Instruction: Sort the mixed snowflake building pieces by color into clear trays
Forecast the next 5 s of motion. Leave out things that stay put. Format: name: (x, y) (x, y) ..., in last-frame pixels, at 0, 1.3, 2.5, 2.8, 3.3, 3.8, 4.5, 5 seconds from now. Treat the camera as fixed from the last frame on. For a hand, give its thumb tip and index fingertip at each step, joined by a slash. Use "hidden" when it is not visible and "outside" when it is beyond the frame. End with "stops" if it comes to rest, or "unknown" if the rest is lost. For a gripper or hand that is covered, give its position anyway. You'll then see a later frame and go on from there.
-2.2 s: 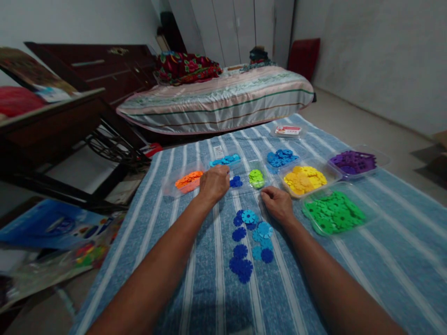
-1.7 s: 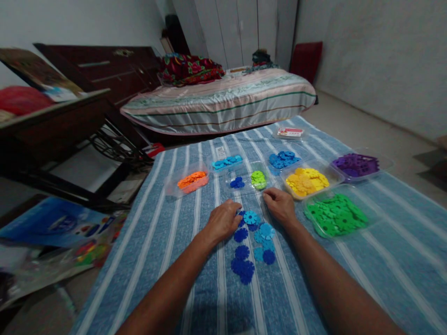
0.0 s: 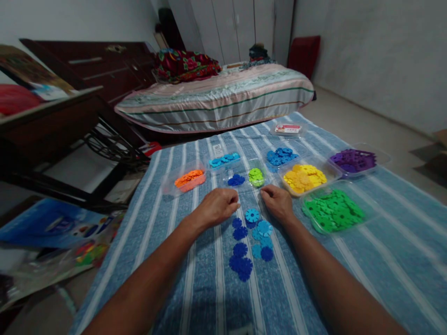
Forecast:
dark blue snowflake piece: (237, 223) (235, 176) hidden hidden hidden hidden hidden hidden
dark blue snowflake piece: (237, 234) (237, 234) (238, 226) (235, 177) hidden hidden hidden hidden
left hand: (237, 204)/(236, 208) (230, 174)/(233, 176) (239, 230)/(240, 227) (233, 179)/(237, 178) (232, 177)/(234, 177) (256, 222)/(250, 215) (251, 218)/(249, 217) (251, 211)/(248, 209)

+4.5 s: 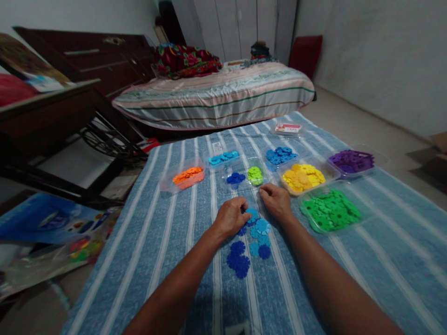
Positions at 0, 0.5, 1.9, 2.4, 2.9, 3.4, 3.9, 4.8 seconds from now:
light blue snowflake piece: (251, 215) (249, 213) (247, 215) (227, 174) hidden hidden hidden hidden
light blue snowflake piece: (255, 232) (255, 232) (255, 232) (255, 232) (255, 232) (258, 230) (260, 229) (243, 201)
left hand: (248, 217)/(247, 215) (249, 210)/(246, 208) (247, 218)/(248, 217) (224, 173)/(219, 172) (234, 204)/(233, 208) (263, 230)/(260, 227) (264, 234)/(261, 228) (244, 197)/(242, 198)

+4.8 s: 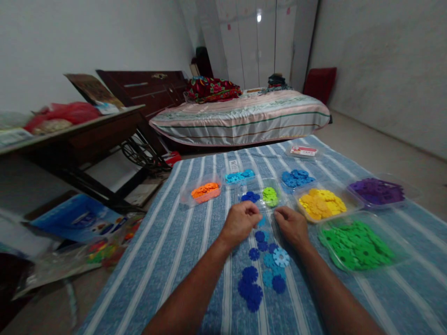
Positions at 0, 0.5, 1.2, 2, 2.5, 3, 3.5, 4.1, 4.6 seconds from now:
light blue snowflake piece: (281, 257) (281, 257) (284, 257) (249, 175) hidden hidden hidden hidden hidden
light blue snowflake piece: (270, 260) (270, 260) (270, 260) (270, 260) (270, 260) (270, 260) (267, 251) (247, 191) hidden
left hand: (261, 216)/(259, 217) (250, 206)/(249, 210) (287, 262)/(282, 254) (243, 181)/(244, 184) (268, 241)/(267, 246) (274, 266)/(271, 259) (271, 255)/(265, 253) (248, 196)/(246, 199) (264, 238)/(262, 231)

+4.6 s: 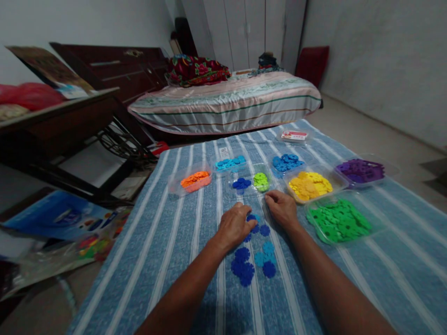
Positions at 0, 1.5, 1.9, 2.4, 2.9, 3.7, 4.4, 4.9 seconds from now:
light blue snowflake piece: (258, 219) (231, 164) hidden hidden hidden hidden hidden hidden
dark blue snowflake piece: (265, 230) (265, 230) (265, 230) (265, 230) (265, 230) (238, 184) hidden hidden
left hand: (255, 222)/(252, 216) (231, 162)/(229, 163) (236, 188)/(235, 190) (263, 234)/(264, 235) (266, 235)/(265, 230) (237, 186)/(236, 191) (249, 224)/(247, 223) (254, 226)/(250, 229)

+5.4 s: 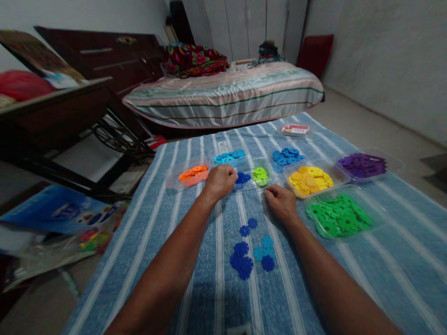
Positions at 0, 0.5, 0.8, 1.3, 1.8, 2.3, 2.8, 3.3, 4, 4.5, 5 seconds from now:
dark blue snowflake piece: (252, 223) (252, 223) (253, 222) (252, 210) (240, 175) hidden hidden hidden hidden hidden hidden
dark blue snowflake piece: (244, 231) (244, 231) (244, 231) (244, 231) (244, 231) (244, 231) (246, 234) (240, 175) hidden hidden hidden
left hand: (235, 175)/(236, 182) (243, 206)/(245, 209) (254, 227)/(252, 222) (252, 211)/(249, 215) (234, 176)/(238, 179) (241, 215)/(240, 219) (247, 235)/(245, 236) (236, 179)/(239, 182) (235, 234)/(234, 239) (243, 254)/(242, 254) unknown

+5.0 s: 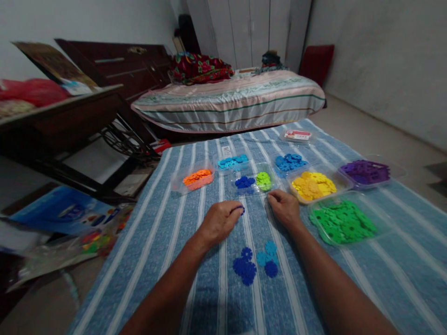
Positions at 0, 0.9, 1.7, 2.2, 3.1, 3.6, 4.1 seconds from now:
bunch of dark blue snowflake pieces: (244, 267) (244, 267) (244, 267) (249, 270) (254, 260) hidden hidden
bunch of light blue snowflake pieces: (267, 254) (267, 254) (267, 254) (267, 254) (265, 254) (262, 247) (263, 246)
dark blue snowflake piece: (271, 269) (271, 269) (271, 269) (271, 269) (274, 253) (270, 244) (270, 245)
right hand: (270, 196)/(266, 198) (270, 197)/(267, 198) (273, 197)/(271, 198) (271, 205)/(271, 204) (270, 266)/(268, 249) (269, 254)/(265, 240) (268, 252)/(264, 241)

